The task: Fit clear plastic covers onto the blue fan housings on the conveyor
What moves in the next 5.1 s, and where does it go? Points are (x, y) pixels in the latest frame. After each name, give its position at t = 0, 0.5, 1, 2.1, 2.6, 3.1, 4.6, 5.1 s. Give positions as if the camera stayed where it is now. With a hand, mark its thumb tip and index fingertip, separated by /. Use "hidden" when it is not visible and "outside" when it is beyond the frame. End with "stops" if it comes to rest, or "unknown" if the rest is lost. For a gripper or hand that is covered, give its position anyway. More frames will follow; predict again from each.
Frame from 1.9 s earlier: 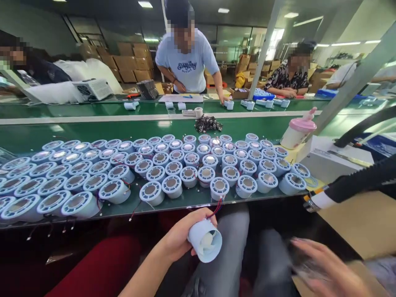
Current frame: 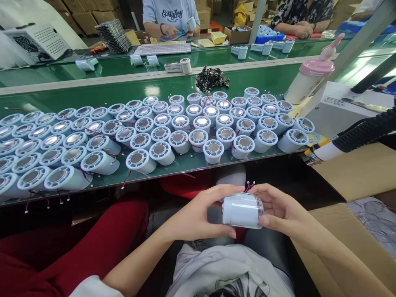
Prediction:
clear plastic cover: (249, 212) (249, 214) (254, 207) hidden (207, 241) (254, 217) (236, 211) (239, 219)
light blue fan housing: (213, 152) (213, 152) (213, 152) (213, 152) (213, 152) (214, 151) (229, 208) (231, 216)
left hand: (242, 242)/(245, 189) (238, 243)/(245, 191) (238, 230)/(246, 182) outside unknown
right hand: (255, 218)/(249, 198) (255, 196)/(248, 206) (262, 193)/(251, 199) unknown

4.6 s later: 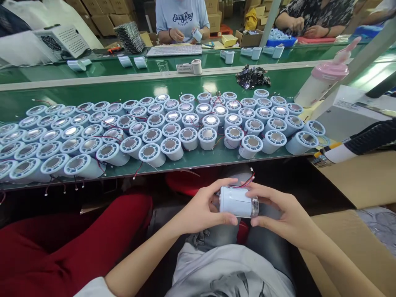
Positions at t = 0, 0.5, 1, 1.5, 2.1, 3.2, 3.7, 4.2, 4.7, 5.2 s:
clear plastic cover: (244, 203) (247, 210) (250, 214) (251, 215) (250, 214) hidden hidden (194, 82) stops
light blue fan housing: (236, 202) (238, 209) (239, 212) (240, 214) (243, 213) hidden hidden (194, 80) stops
light blue fan housing: hidden hidden hidden hidden hidden (190, 147) (190, 147) (197, 157) (221, 205) (237, 201)
clear plastic cover: hidden hidden hidden hidden hidden hidden hidden (313, 191) (242, 188) (245, 203)
left hand: (241, 225)/(239, 183) (239, 241)/(243, 188) (237, 243)/(246, 191) (237, 245)/(249, 198) (244, 237)/(245, 189) unknown
right hand: (250, 220)/(245, 198) (255, 218)/(248, 196) (256, 196)/(249, 202) (249, 188)/(245, 224) (257, 223)/(252, 204) unknown

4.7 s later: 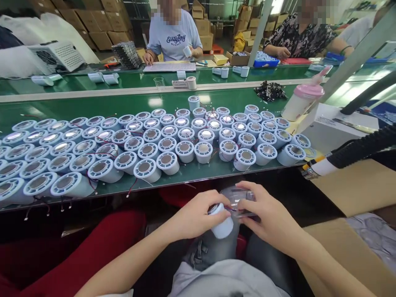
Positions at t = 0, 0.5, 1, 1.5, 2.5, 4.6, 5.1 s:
light blue fan housing: (220, 221) (236, 217) (237, 219) (237, 221) (303, 180) hidden (202, 91)
clear plastic cover: (240, 202) (244, 219) (242, 219) (242, 221) (323, 184) hidden (203, 93)
left hand: (231, 214)/(233, 212) (240, 242)/(243, 200) (238, 248)/(241, 196) (236, 252)/(242, 199) (274, 185)/(287, 189) unknown
right hand: (244, 214)/(237, 213) (248, 207)/(254, 218) (250, 238)/(246, 210) (254, 227)/(246, 208) (309, 187)/(295, 185) (375, 217)/(371, 218) unknown

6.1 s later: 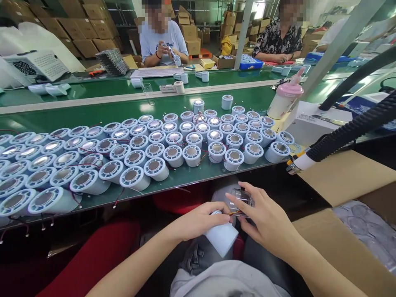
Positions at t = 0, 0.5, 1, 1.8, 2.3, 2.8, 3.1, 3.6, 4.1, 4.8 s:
light blue fan housing: (222, 235) (230, 219) (236, 219) (230, 217) (106, 163) (83, 149) (86, 144) stops
clear plastic cover: (240, 202) (238, 220) (243, 220) (262, 220) (266, 214) (269, 210) (263, 214) (243, 204) (243, 219) (243, 218)
light blue fan housing: hidden hidden hidden (207, 167) (207, 167) (207, 167) (209, 165) (220, 223) (226, 214) (234, 216)
left hand: (235, 219)/(231, 222) (235, 246)/(239, 205) (239, 243)/(240, 199) (233, 240)/(232, 201) (115, 170)/(96, 157) (90, 149)/(66, 152) (221, 177)/(207, 159) (231, 206)/(234, 213) (237, 229)/(236, 202) (237, 239)/(238, 196)
right hand: (248, 215)/(227, 201) (246, 206)/(253, 225) (249, 238)/(244, 211) (265, 235)/(263, 210) unknown

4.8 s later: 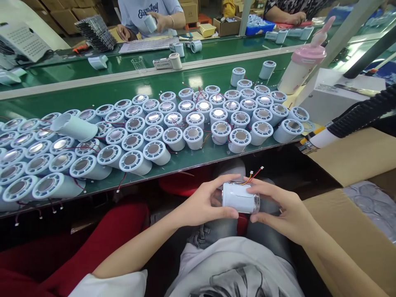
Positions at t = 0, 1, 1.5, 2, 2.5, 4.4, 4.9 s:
clear plastic cover: (247, 200) (251, 206) (252, 208) (248, 204) (252, 206) hidden (178, 73)
light blue fan housing: (238, 198) (241, 205) (242, 207) (239, 203) (246, 204) hidden (177, 70)
clear plastic cover: hidden hidden hidden hidden hidden (365, 210) (331, 202)
left hand: (242, 220)/(242, 178) (238, 231)/(247, 186) (238, 232)/(248, 187) (239, 218)/(241, 183) (238, 226)/(246, 181) unknown
right hand: (250, 215)/(246, 193) (257, 204)/(250, 192) (258, 184)/(243, 202) (252, 227)/(253, 192) (255, 221)/(248, 189) (344, 184)/(344, 184) unknown

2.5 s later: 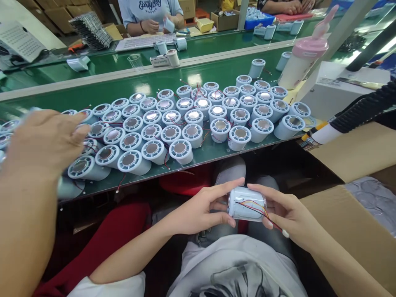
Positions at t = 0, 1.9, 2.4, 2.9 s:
clear plastic cover: (253, 205) hidden (174, 69) (174, 69)
light blue fan housing: (246, 204) hidden (173, 66) (173, 66)
light blue fan housing: (181, 153) (181, 153) (176, 156) (199, 178)
clear plastic cover: hidden (367, 207) (333, 199) (292, 191)
right hand: (256, 220)/(248, 188) (346, 180)/(346, 180) unknown

